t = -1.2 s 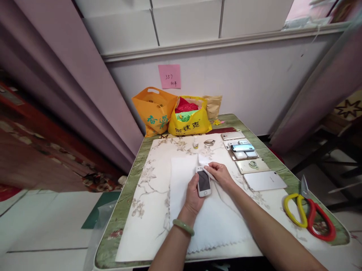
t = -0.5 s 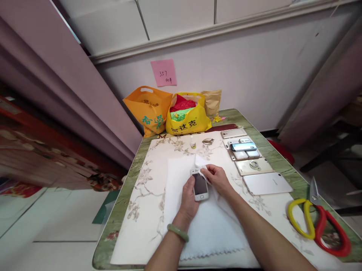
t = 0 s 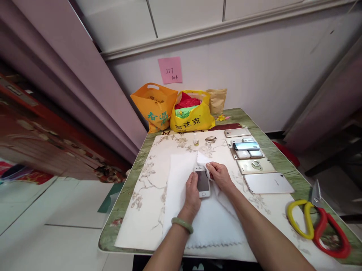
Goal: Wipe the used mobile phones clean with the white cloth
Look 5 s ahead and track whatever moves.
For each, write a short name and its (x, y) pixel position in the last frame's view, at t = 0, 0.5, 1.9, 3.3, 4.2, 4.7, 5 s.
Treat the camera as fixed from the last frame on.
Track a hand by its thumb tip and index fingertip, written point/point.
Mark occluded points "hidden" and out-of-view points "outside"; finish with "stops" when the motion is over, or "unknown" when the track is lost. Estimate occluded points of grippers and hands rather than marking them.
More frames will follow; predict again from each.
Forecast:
small white mobile phone: (203, 181) (202, 181) (191, 174) (193, 171) (189, 174) (192, 173) (191, 169)
left hand: (196, 173)/(200, 172) (200, 176)/(202, 172) (187, 171)/(187, 166) (195, 176)/(190, 173) (179, 172)/(192, 169) (184, 172)/(189, 166) (184, 172)/(193, 169)

